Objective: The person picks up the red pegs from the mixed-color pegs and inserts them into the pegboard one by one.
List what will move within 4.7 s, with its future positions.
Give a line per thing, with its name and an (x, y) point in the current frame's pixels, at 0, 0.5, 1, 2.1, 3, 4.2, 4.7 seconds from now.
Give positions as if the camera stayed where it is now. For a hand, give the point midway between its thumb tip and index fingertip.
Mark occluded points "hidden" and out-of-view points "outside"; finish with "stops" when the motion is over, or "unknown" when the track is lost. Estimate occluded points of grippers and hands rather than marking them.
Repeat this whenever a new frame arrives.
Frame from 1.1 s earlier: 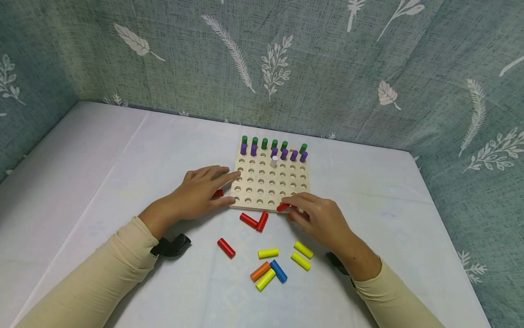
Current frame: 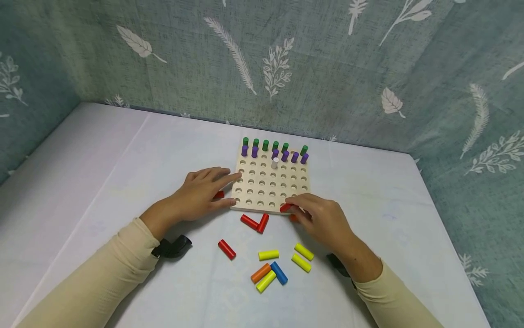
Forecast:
right hand: (280, 206) (281, 205) (281, 203) (277, 207) (303, 191) (266, 208) (260, 220)

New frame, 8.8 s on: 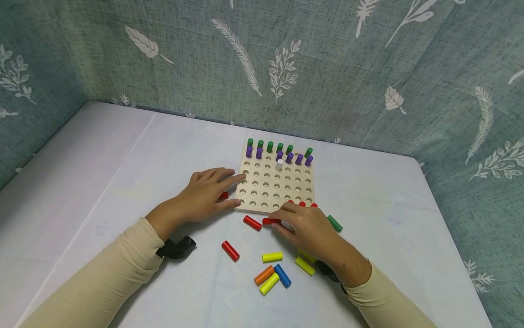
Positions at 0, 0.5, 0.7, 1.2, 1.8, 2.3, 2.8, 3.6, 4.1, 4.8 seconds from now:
red peg: (272, 220) (272, 224) (272, 224) (273, 222) (275, 217) (275, 214) (280, 208) stops
right hand: (264, 223) (263, 226) (264, 225) (264, 224) (267, 221) (268, 216) (274, 211) (273, 208) stops

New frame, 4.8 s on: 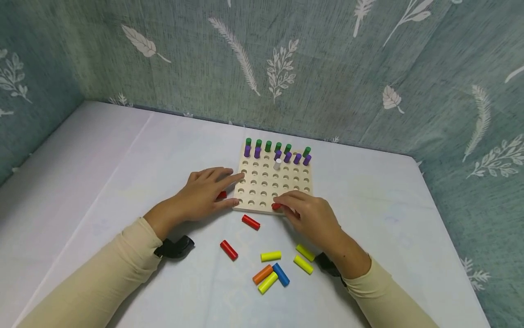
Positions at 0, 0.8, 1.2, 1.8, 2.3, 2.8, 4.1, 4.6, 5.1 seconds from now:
right hand: (271, 205) (271, 205) (271, 205) (271, 205) (271, 205) (269, 206) (314, 188) (307, 198) (307, 198)

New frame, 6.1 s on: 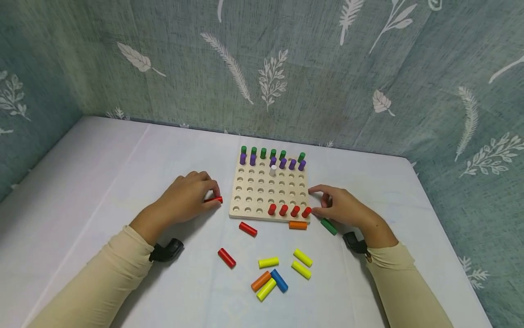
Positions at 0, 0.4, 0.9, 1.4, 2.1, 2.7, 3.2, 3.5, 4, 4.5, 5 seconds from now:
red peg: (215, 200) (215, 196) (220, 190) (226, 191) (235, 193) (252, 201) (258, 206) stops
left hand: (212, 201) (212, 197) (221, 189) (226, 193) (235, 197) (250, 201) (255, 205) (254, 208) stops

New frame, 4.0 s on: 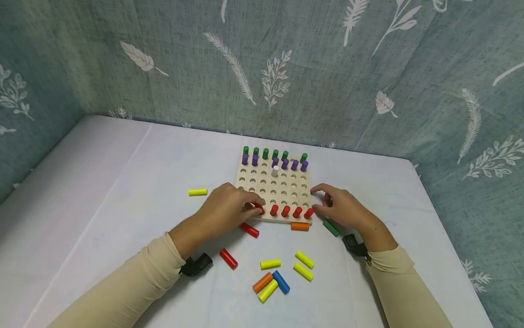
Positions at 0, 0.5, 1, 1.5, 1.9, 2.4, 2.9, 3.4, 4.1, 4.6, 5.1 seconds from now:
left hand: (256, 209) (256, 208) (258, 211) (258, 211) (255, 209) (248, 223) (246, 227) stops

